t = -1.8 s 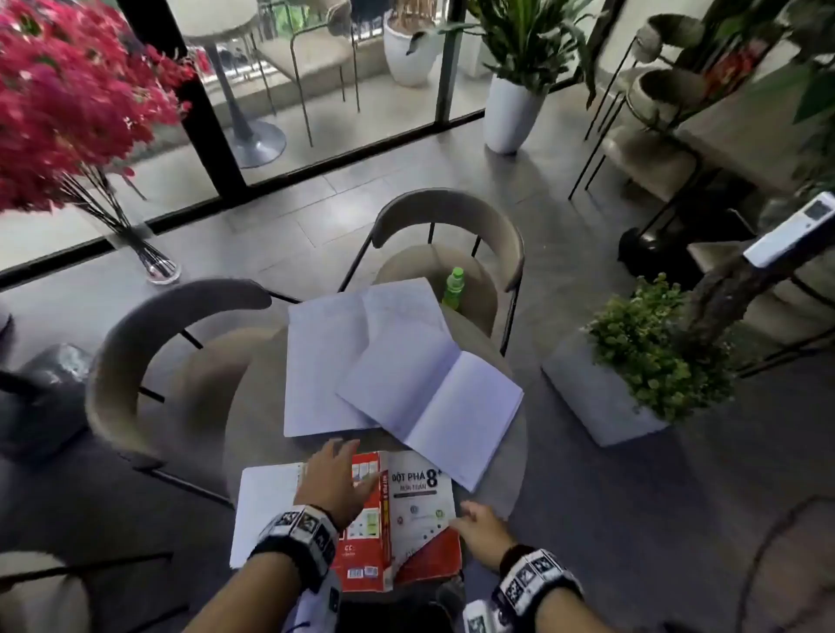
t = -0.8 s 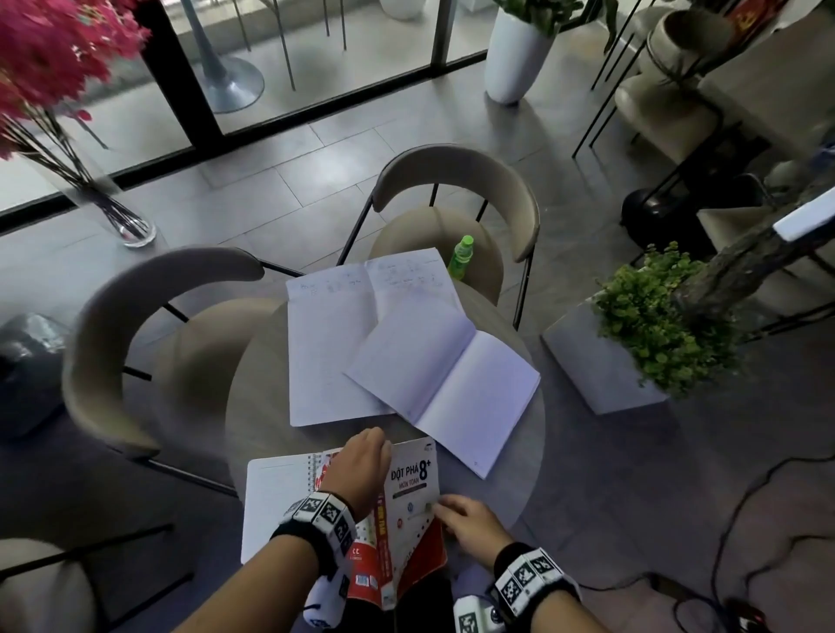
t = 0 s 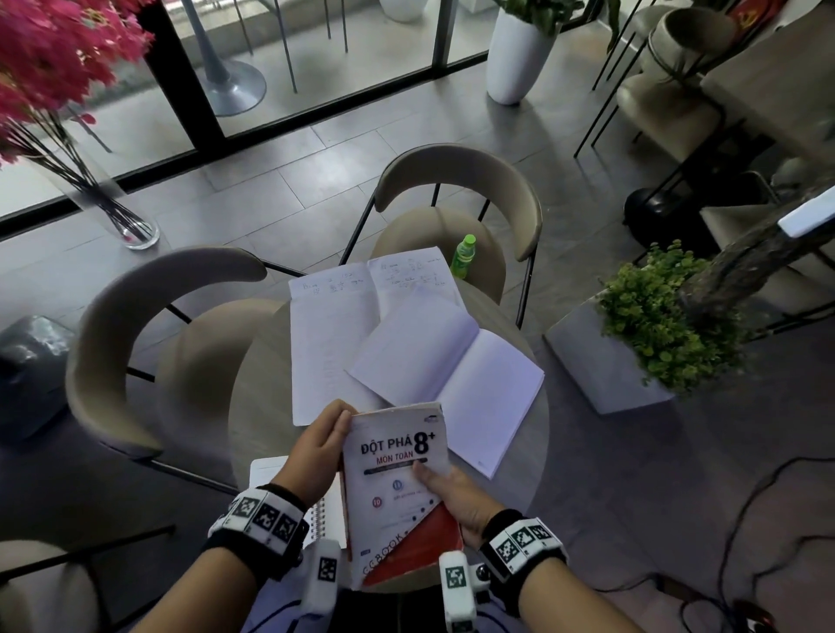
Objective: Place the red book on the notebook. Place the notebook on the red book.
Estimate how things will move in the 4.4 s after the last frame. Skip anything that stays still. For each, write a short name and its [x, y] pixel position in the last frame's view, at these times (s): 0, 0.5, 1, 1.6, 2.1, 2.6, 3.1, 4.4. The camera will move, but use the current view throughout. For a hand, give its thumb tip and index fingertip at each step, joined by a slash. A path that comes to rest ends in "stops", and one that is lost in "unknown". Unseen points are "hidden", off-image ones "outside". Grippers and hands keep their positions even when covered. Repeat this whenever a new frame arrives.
red and white math textbook: [399, 493] [415, 491] [443, 481] [451, 484] [445, 477] stops
small blue spiral notebook: [313, 514] [313, 514] [313, 514] [313, 514] [306, 517] [281, 517] [282, 514] [443, 485]
left hand: [353, 408]/[354, 432] [399, 503]/[394, 487] [427, 487]/[409, 494] [408, 488]/[396, 476] [280, 511]/[236, 497] [268, 508]/[262, 521] [251, 517]/[250, 521] [399, 508]/[374, 482]
right hand: [407, 472]/[405, 469] [438, 466]/[434, 462] [469, 464]/[463, 456] [492, 467]/[484, 477] [393, 479]/[384, 480] [365, 481]/[365, 485] [345, 475]/[357, 474] [447, 472]/[441, 460]

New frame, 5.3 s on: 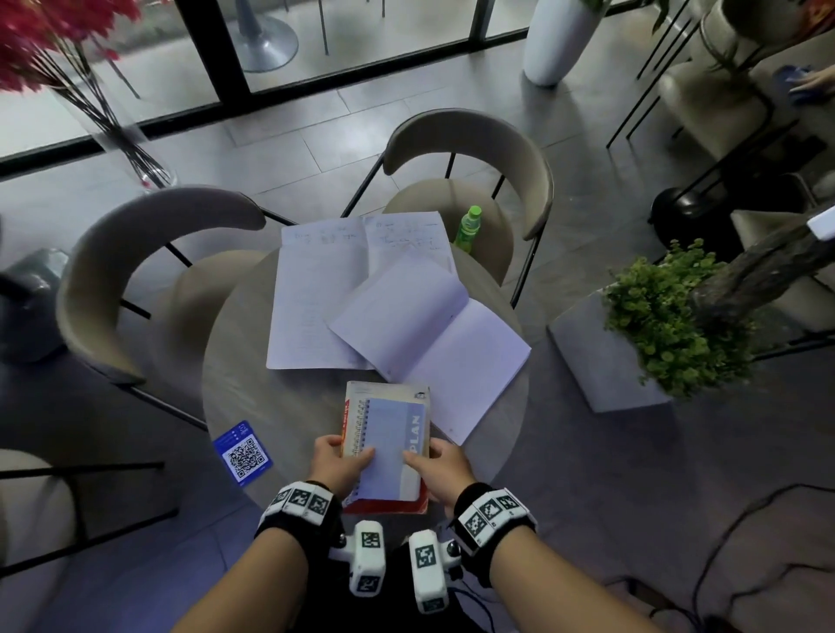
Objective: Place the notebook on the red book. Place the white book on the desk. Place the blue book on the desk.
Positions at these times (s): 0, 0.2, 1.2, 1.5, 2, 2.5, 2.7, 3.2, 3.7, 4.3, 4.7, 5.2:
red and white math textbook: [386, 444] [336, 451] [305, 440] stops
small blue spiral notebook: [389, 449] [339, 455] [299, 452] stops
white book with portraits on cover: [433, 343] [433, 343] [433, 343] [433, 343] [431, 337] [433, 327] [454, 338] [461, 359] [510, 389] [494, 390] [449, 394] [449, 394]
blue book with school photo cover: [331, 300] [331, 300] [331, 300] [331, 300] [331, 300] [331, 300] [331, 300] [331, 300] [331, 300] [331, 300] [331, 300] [367, 318]
left hand: [371, 455]/[343, 444] [315, 464]/[295, 451] [307, 375]/[298, 364] [362, 327]/[340, 295] [375, 316]/[347, 294] [376, 323]/[362, 331] [428, 350]/[412, 356] [464, 396]/[461, 390] [333, 442]/[338, 444] [272, 480]/[275, 481] [270, 361]/[259, 354] [290, 317]/[275, 314]
right hand: [402, 456]/[404, 449] [356, 461]/[358, 451] [386, 410]/[388, 419] [467, 389]/[470, 401] [492, 371]/[487, 378] [488, 354]/[482, 351] [481, 338]/[460, 341] [473, 375]/[463, 364] [525, 388]/[518, 392] [508, 379]/[528, 393] [457, 313]/[464, 317] [430, 302]/[457, 310]

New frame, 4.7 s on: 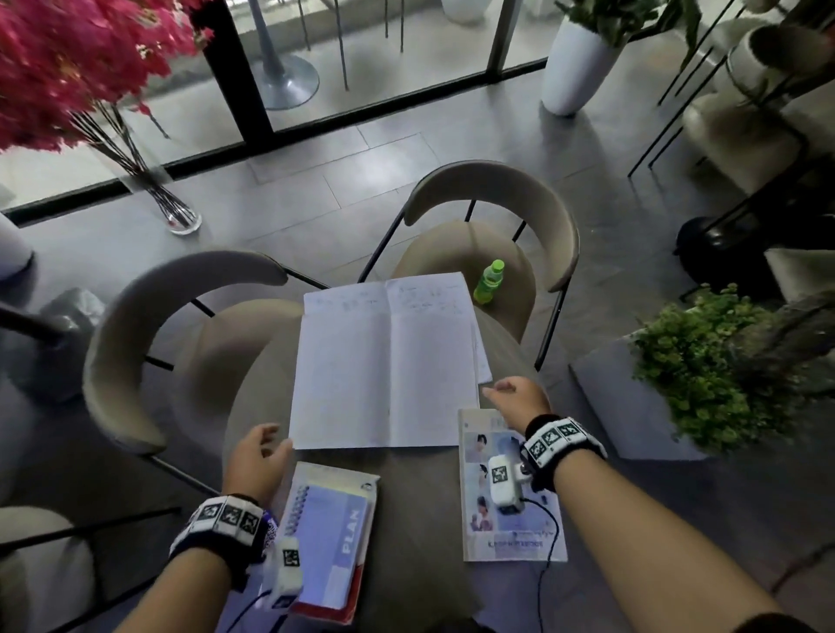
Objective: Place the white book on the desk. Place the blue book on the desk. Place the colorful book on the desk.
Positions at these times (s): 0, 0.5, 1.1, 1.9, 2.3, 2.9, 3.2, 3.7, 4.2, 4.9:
blue book with school photo cover: [389, 378] [385, 380] [362, 356] [433, 410] [511, 475] [517, 487] [506, 488] stops
colorful book with food drawings: [388, 296] [388, 296] [388, 296] [388, 296] [388, 296] [388, 296] [388, 296] [392, 339] [379, 335] [412, 332]
left hand: [292, 444]/[280, 434] [311, 393]/[296, 387] [311, 361]/[302, 366] [445, 459]/[440, 443] [449, 495]/[434, 476] [418, 473]/[408, 458] [335, 404]/[297, 381] [323, 367]/[287, 353] [324, 338]/[319, 338] [430, 389]/[421, 363]
right hand: [483, 391]/[490, 393] [454, 374]/[482, 379] [423, 343]/[421, 346] [456, 405]/[447, 397] [538, 469]/[533, 466] [555, 456]/[561, 464] [516, 372]/[520, 371] [472, 340]/[483, 340] [438, 343]/[436, 345] [435, 352]/[429, 345]

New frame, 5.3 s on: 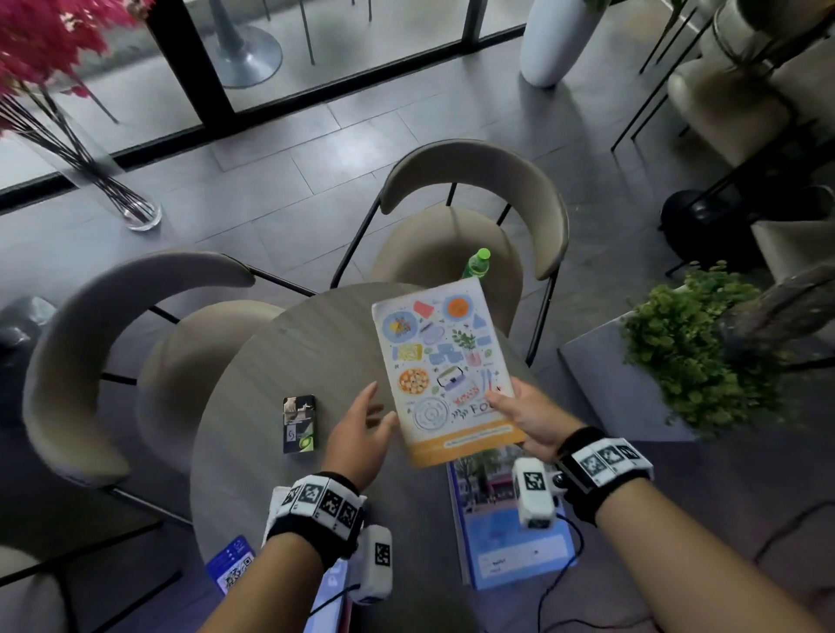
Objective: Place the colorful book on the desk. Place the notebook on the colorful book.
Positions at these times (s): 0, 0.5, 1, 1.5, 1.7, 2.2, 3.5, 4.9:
red and white math textbook: [282, 502] [282, 502] [282, 502] [282, 502] [308, 581] [322, 571] [512, 512] [451, 435]
small blue spiral notebook: [326, 600] [326, 600] [326, 600] [326, 600] [307, 594] [322, 582] [508, 514] [452, 462]
white book with portraits on cover: [461, 548] [461, 548] hidden hidden hidden hidden hidden [438, 355]
blue book with school photo cover: [508, 512] [508, 512] [508, 512] [508, 512] [508, 512] [508, 512] [508, 512] [480, 354]
colorful book with food drawings: [445, 371] [511, 487] [501, 491] [506, 494] [506, 494] [506, 494] [506, 494] [454, 372]
left hand: [393, 415]/[375, 383] [470, 528]/[477, 504] [419, 520]/[422, 499] [294, 545]/[258, 515] [291, 566]/[252, 539] [310, 563]/[297, 547] [493, 505]/[456, 477] [438, 436]/[410, 419]
right hand: [486, 397]/[476, 389] [551, 515]/[542, 505] [549, 511]/[569, 523] [410, 501]/[420, 512] [360, 530]/[378, 515] [355, 550]/[364, 525] [528, 485]/[544, 473] [471, 446]/[499, 399]

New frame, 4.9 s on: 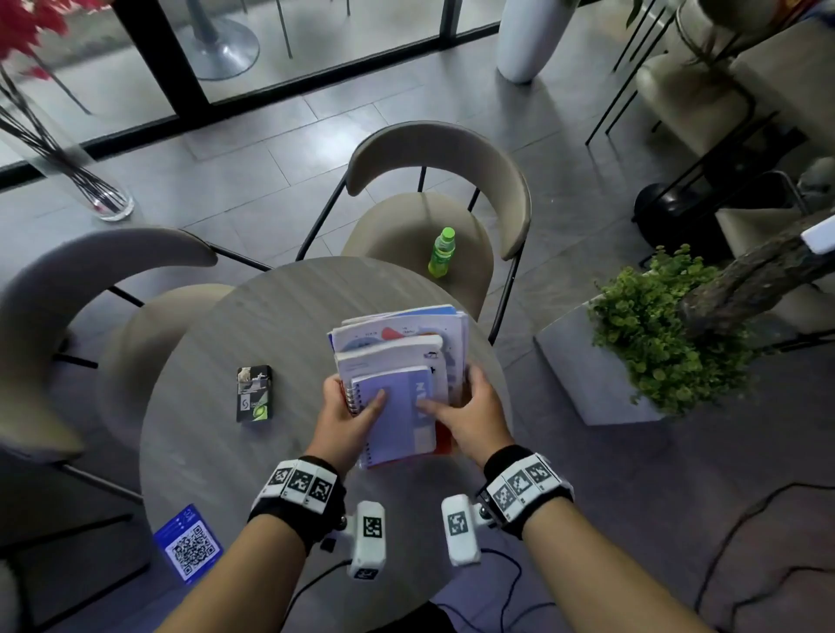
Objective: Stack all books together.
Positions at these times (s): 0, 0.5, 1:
red and white math textbook: [395, 392] [358, 395] [354, 372]
small blue spiral notebook: [395, 416] [347, 410] [343, 412]
white book with portraits on cover: [385, 315] [374, 365] hidden
blue book with school photo cover: [424, 311] [388, 369] hidden
colorful book with food drawings: [404, 334] [378, 378] [373, 319]
left hand: [386, 396]/[361, 382] [351, 412]/[325, 379] [337, 402]/[327, 384]
right hand: [420, 406]/[449, 361] [396, 416]/[403, 392] [377, 409]/[385, 384]

